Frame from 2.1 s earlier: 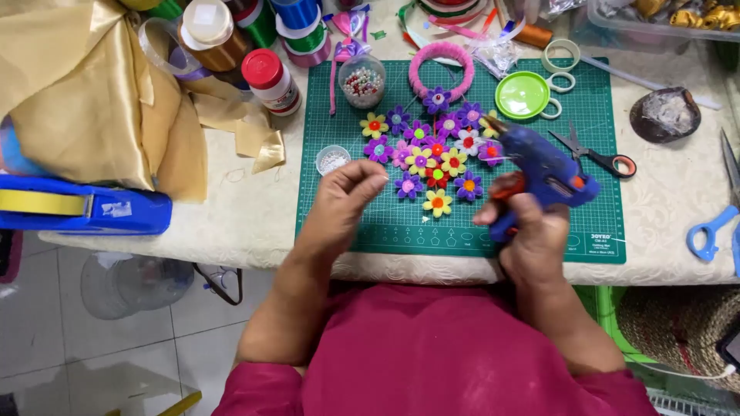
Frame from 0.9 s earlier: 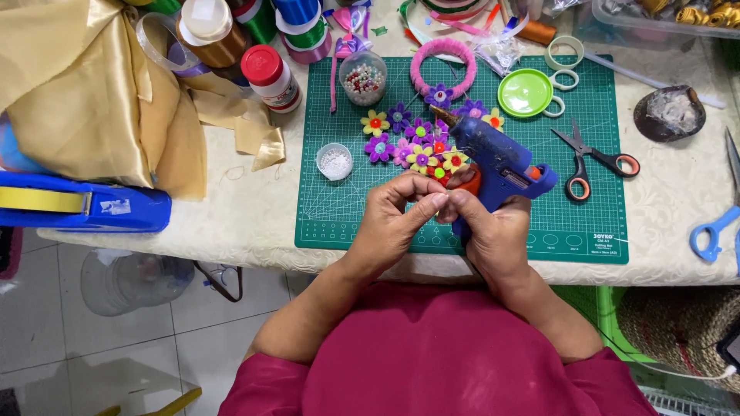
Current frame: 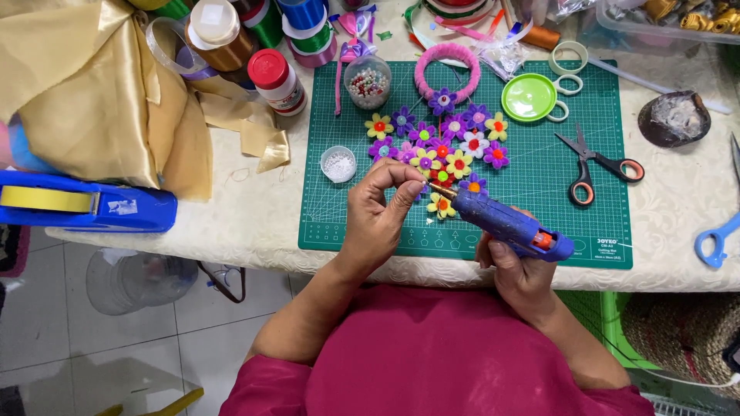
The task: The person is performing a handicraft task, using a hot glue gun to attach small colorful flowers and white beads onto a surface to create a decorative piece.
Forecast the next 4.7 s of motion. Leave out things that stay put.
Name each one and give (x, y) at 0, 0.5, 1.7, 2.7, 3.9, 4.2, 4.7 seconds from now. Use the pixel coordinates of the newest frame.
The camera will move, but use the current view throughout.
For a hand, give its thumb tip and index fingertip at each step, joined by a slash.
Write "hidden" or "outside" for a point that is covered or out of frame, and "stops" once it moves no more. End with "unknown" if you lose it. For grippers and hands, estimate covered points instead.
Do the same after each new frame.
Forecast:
blue hot glue gun: (506, 223) (506, 223) (504, 221) (632, 178) stops
left hand: (419, 179)/(425, 179) (421, 180)/(425, 178) (413, 176)/(417, 174) (456, 143)/(449, 151) (462, 148)/(453, 156) (463, 151)/(455, 156) (464, 159)/(456, 161)
right hand: (491, 239)/(480, 242) (490, 238)/(483, 242) (486, 238)/(484, 242) (629, 193)/(600, 192) stops

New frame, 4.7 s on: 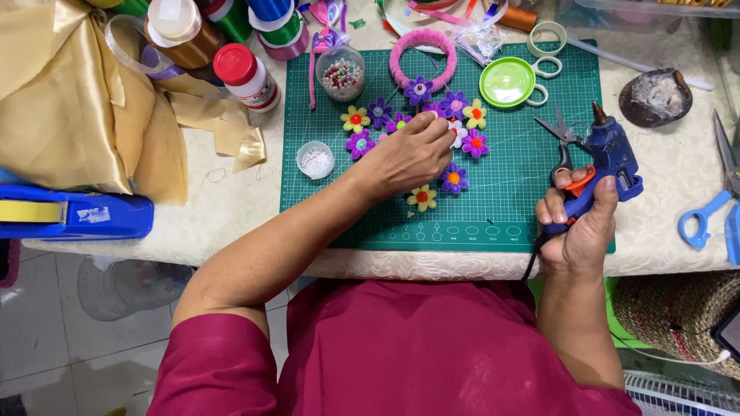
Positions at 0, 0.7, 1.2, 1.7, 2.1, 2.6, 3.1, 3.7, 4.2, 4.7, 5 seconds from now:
blue hot glue gun: (612, 161) (611, 160) (610, 160) (604, 156) (604, 156) (604, 156) (603, 156) (594, 164) (492, 166) (483, 164) (483, 165)
left hand: (443, 149)/(435, 151) (431, 153)/(426, 157) (377, 96)/(378, 110) (309, 145)/(304, 145) (307, 150)/(302, 152) (304, 148)/(303, 156) (302, 147)/(302, 154) (325, 157)/(326, 159) (431, 205)/(434, 204) (436, 211)/(437, 206) (440, 213)/(441, 209)
right hand: (609, 179)/(578, 179) (607, 179)/(578, 179) (607, 179)/(578, 179) (604, 177)/(575, 177) (603, 177)/(575, 177) (602, 177)/(574, 177) (602, 177)/(574, 177) (586, 183)/(561, 182) (445, 208)/(459, 187) (434, 206)/(452, 190) (432, 204)/(450, 191)

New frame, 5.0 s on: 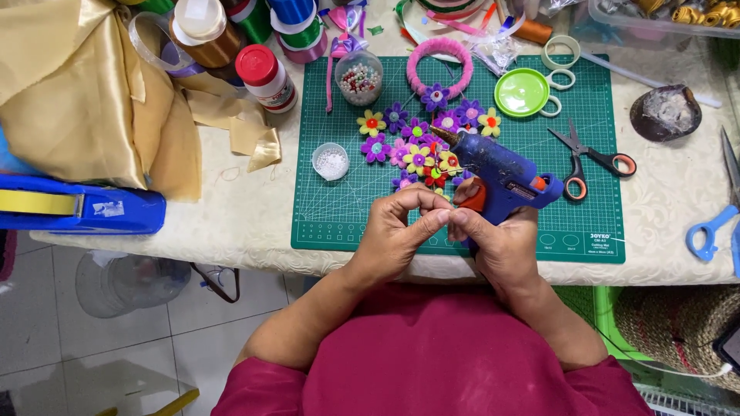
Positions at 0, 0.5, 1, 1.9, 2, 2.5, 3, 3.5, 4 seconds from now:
blue hot glue gun: (501, 172) (519, 224) (513, 232) (512, 231) (512, 231) (511, 231) (504, 227) (629, 181) (619, 179)
small white bead: (451, 211) (421, 188) (427, 191) (428, 192) (428, 192) (427, 192) (418, 184) (426, 162) hidden
left hand: (460, 217)/(460, 213) (417, 189)/(425, 190) (426, 191)/(429, 190) (428, 192)/(431, 190) (428, 193)/(431, 190) (425, 193)/(429, 190) (415, 184)/(419, 180) (420, 164)/(425, 165) (427, 163)/(419, 168)
right hand: (449, 208)/(466, 197) (514, 246)/(492, 232) (503, 251)/(487, 250) (503, 249)/(493, 246) (503, 249)/(494, 246) (501, 251)/(489, 245) (491, 243)/(489, 242) (639, 203)/(602, 204) (628, 197)/(588, 200)

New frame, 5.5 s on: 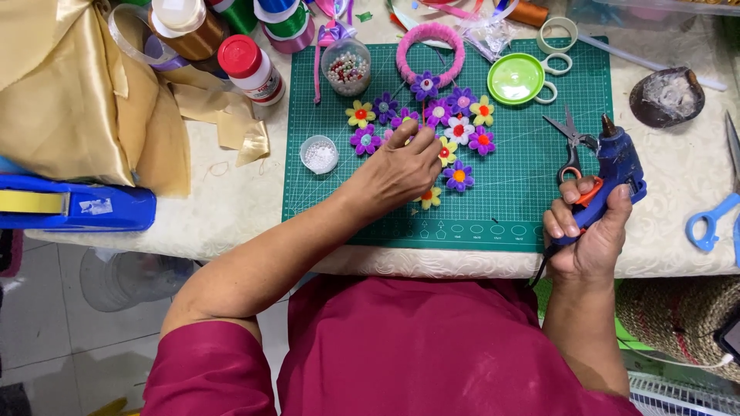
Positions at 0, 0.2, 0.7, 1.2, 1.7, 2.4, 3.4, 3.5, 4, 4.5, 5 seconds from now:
left hand: (425, 152)/(420, 159) (419, 151)/(415, 158) (413, 170)/(426, 165) (411, 169)/(424, 164) (412, 171)/(427, 164) (428, 162)/(425, 168) (27, 251)/outside (26, 254)/(2, 264) (305, 151)/(296, 148) (319, 143)/(314, 147) (320, 139)/(318, 150)

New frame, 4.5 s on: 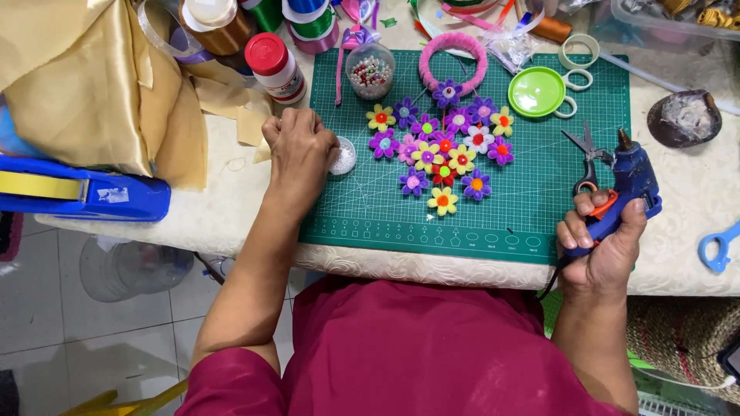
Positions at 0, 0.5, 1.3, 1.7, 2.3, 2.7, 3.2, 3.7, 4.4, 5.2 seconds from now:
blue hot glue gun: (632, 180) (633, 182) (630, 180) (585, 201) (500, 176) (499, 175) (495, 175) (512, 231) (503, 230) (503, 230)
small white bead: hidden hidden hidden hidden (445, 207) (454, 206) (451, 206) (416, 181) (423, 188) (422, 188)
left hand: (337, 146)/(332, 150) (339, 141)/(336, 152) (325, 138)/(324, 139) (353, 169)/(351, 174) (442, 205)/(444, 206) (455, 211)/(458, 210) (450, 205)/(453, 206) (412, 179)/(415, 183) (420, 185)/(423, 188) (419, 186)/(422, 188)
right hand: (637, 201)/(600, 204) (637, 203)/(601, 204) (633, 203)/(597, 204) (576, 219)/(549, 207) (462, 208)/(466, 197) (451, 201)/(460, 195) (461, 203)/(466, 200) (504, 253)/(489, 234) (494, 249)/(485, 246) (495, 251)/(486, 252)

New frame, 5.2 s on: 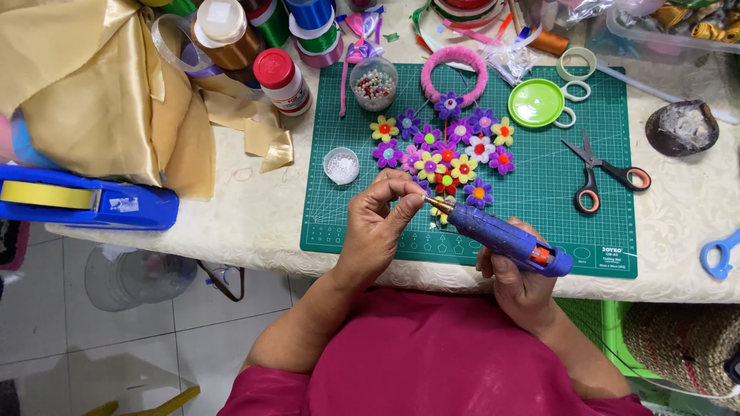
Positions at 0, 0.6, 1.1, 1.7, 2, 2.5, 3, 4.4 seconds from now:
blue hot glue gun: (503, 237) (503, 237) (503, 237) (495, 231) (606, 185) (646, 186) stops
small white bead: (423, 196) (423, 197) (423, 197) (399, 185) (432, 174) hidden hidden hidden
left hand: (420, 195)/(424, 196) (419, 195)/(422, 195) (419, 195)/(422, 197) (395, 183)/(400, 183) (427, 172)/(430, 174) (470, 147)/(468, 146) (479, 145)/(474, 142) (473, 136)/(469, 148)
right hand: (496, 258)/(487, 259) (495, 258)/(489, 259) (495, 257)/(489, 261) (491, 247)/(488, 253) (616, 201)/(577, 207) (654, 209)/(615, 209) stops

